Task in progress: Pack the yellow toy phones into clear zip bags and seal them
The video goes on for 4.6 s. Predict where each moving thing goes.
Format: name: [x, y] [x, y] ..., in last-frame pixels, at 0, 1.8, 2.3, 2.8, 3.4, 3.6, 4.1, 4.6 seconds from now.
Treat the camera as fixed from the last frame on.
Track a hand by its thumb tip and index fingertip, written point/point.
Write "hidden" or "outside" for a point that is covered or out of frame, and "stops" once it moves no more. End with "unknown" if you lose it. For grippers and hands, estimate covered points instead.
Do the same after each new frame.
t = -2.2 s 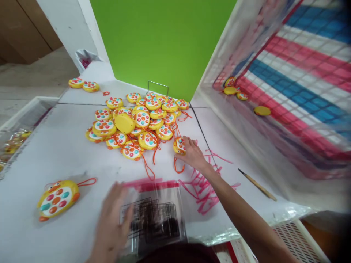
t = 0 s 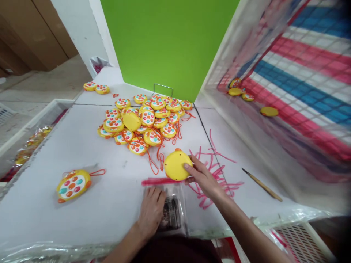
yellow toy phone: [178, 166] hidden hidden [195, 230] [187, 226] [185, 222] [180, 211] [179, 210]
clear plastic bag: [167, 209] hidden hidden [200, 223] [188, 225] [184, 220] [177, 207] [177, 205]

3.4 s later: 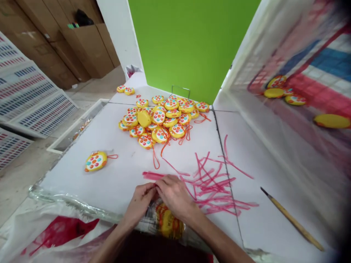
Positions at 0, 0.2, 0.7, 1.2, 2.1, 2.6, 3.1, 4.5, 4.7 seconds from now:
yellow toy phone: [168, 221] [168, 216] [166, 206] [165, 204] [154, 202] [47, 94] hidden hidden hidden
clear plastic bag: [166, 217] [165, 214] [163, 202] [163, 200] [152, 199] [45, 95] hidden hidden hidden
yellow toy phone: [144, 118] [144, 118] [144, 118] [144, 118] [144, 118] [143, 118] [144, 130] [172, 171] [175, 172]
clear plastic bag: hidden hidden hidden hidden hidden [132, 173] [132, 173] [156, 193] [156, 193]
left hand: [158, 188]/[164, 190] [157, 186]/[162, 189] [152, 181]/[154, 186] [152, 183]/[154, 185] [141, 183]/[136, 186] [121, 166]/[121, 155] [145, 170]/[141, 158] [160, 187]/[167, 184] [160, 188]/[165, 188]
right hand: [159, 187]/[158, 189] [158, 186]/[156, 187] [239, 178]/[238, 180] [180, 185]/[179, 181] [181, 187]/[170, 191] [147, 125]/[148, 113] [143, 134]/[144, 125] [177, 170]/[178, 168] [180, 171]/[181, 169]

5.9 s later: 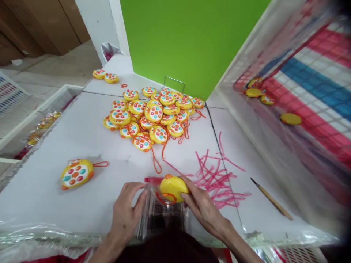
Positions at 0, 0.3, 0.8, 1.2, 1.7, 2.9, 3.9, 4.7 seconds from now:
yellow toy phone: [174, 188] [171, 199] [169, 218] [172, 214] [173, 211] [5, 91] hidden hidden
clear plastic bag: [163, 212] [164, 213] [165, 215] [170, 211] [171, 207] outside hidden hidden
yellow toy phone: [159, 134] [159, 134] [159, 134] [159, 134] [159, 134] [159, 134] [177, 172] [184, 191]
clear plastic bag: hidden hidden hidden hidden hidden [161, 209] [169, 203] [167, 207]
pink peel-off strip: hidden hidden hidden [167, 184] [198, 183] hidden hidden hidden
left hand: [149, 192]/[150, 187] [156, 186]/[158, 190] [160, 191]/[166, 190] [157, 192]/[162, 194] [155, 192]/[156, 195] [105, 185]/[105, 174] [168, 192]/[174, 186] [167, 195]/[173, 193]
right hand: [183, 194]/[178, 177] [180, 196]/[172, 188] [163, 190]/[159, 190] [179, 179]/[176, 181] [206, 190]/[204, 194] [180, 155]/[178, 145] [184, 166]/[180, 161] [190, 194]/[183, 175]

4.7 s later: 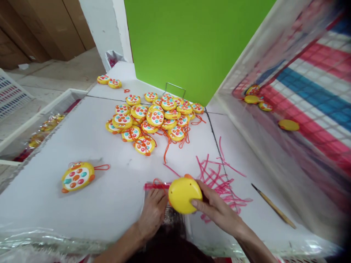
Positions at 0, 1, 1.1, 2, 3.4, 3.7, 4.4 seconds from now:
yellow toy phone: [185, 195] [173, 227] [173, 225] [173, 219] hidden [17, 107] hidden
clear plastic bag: [167, 212] [169, 220] [169, 219] [170, 215] hidden [17, 108] hidden
yellow toy phone: [145, 145] [145, 145] [145, 145] [145, 145] [145, 145] [145, 145] [154, 162]
clear plastic bag: hidden hidden hidden hidden [159, 212] [159, 212] [166, 213]
left hand: [167, 200]/[173, 198] [159, 192]/[160, 199] [159, 193]/[161, 198] [156, 196]/[159, 200] unknown
right hand: [190, 199]/[184, 180] [173, 212]/[177, 219] [171, 207]/[174, 212] [217, 177]/[215, 179] [203, 187]/[200, 191] [193, 173]/[194, 156] [157, 173]/[155, 148]

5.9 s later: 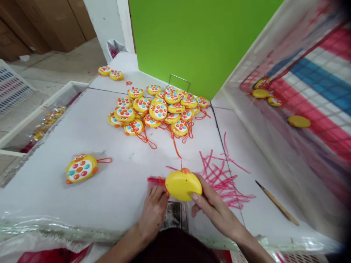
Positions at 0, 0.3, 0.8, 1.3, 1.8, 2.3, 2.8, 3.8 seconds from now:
yellow toy phone: [183, 185] [173, 189] [172, 198] [172, 217] [171, 218] [172, 213] [172, 212] hidden
left hand: [168, 199]/[172, 199] [168, 205]/[172, 204] [157, 189]/[158, 195] [160, 187]/[165, 188] [160, 191]/[167, 195] [154, 192]/[157, 194] [155, 194]/[156, 194] unknown
right hand: [191, 194]/[186, 174] [180, 195]/[174, 176] [181, 197]/[171, 184] [167, 190]/[165, 190] [163, 189]/[161, 192] [226, 174]/[227, 179] [183, 190]/[185, 189] [215, 191]/[204, 181]

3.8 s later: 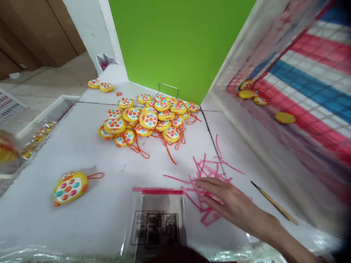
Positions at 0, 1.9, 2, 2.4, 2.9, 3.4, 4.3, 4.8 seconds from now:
yellow toy phone: [115, 126] [114, 126] [115, 127] [147, 165] [146, 174] [159, 148] [172, 184] [181, 195]

